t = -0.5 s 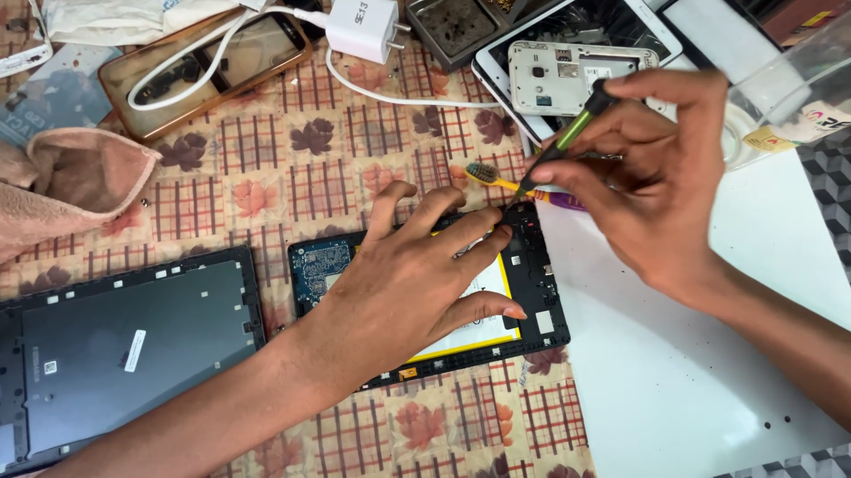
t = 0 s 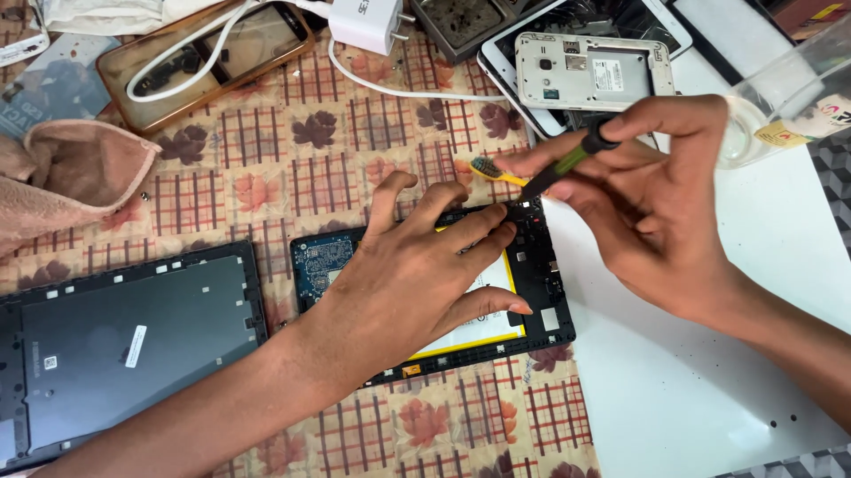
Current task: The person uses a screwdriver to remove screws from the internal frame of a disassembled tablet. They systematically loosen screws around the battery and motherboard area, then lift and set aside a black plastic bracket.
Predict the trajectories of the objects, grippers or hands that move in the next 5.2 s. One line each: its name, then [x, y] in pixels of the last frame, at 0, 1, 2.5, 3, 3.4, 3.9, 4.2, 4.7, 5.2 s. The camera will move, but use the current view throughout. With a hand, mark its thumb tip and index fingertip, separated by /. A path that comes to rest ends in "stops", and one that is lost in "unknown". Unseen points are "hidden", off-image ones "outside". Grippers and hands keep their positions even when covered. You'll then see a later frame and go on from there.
green and black screwdriver: [569, 161] [572, 156] [599, 148] [575, 195] [580, 196] [600, 190] [611, 257] [687, 218] [648, 241]
black plastic bracket: [543, 272] [543, 272] [543, 272] [543, 272] [543, 272] [557, 274] [556, 300] [622, 286] [605, 308]
left hand: [518, 316]/[500, 239] [506, 308]/[501, 241] [476, 270]/[477, 264] [468, 258]/[472, 237] [478, 288]/[468, 245] [491, 312]/[466, 253] [490, 325]/[465, 247] [511, 320]/[517, 237] [535, 334]/[528, 269]
right hand: [570, 190]/[612, 145] [559, 185]/[621, 126] [570, 185]/[653, 102] [580, 219]/[566, 144] [576, 215]/[567, 155] [591, 205]/[571, 151] [593, 286]/[565, 252] [654, 243]/[643, 237] [606, 267]/[611, 239]

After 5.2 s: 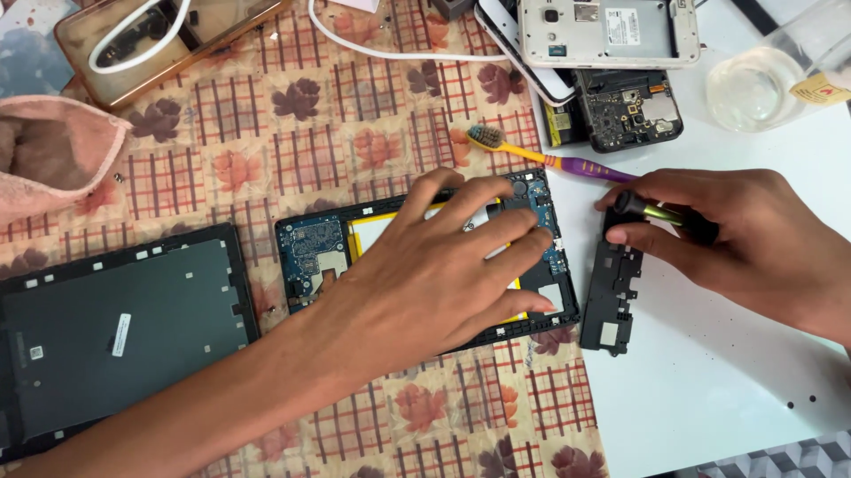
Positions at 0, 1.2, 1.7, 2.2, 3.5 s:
green and black screwdriver: [662, 214] [600, 300] [680, 251] [650, 289] [654, 249]
left hand: [538, 315]/[532, 247] [473, 273]/[496, 238] [502, 275]/[516, 227] [479, 275]/[496, 239] [471, 275]/[512, 222]
right hand: [615, 242]/[622, 211] [582, 296]/[570, 251] [612, 271]/[621, 199] [623, 355]/[605, 214] [654, 352]/[611, 218]

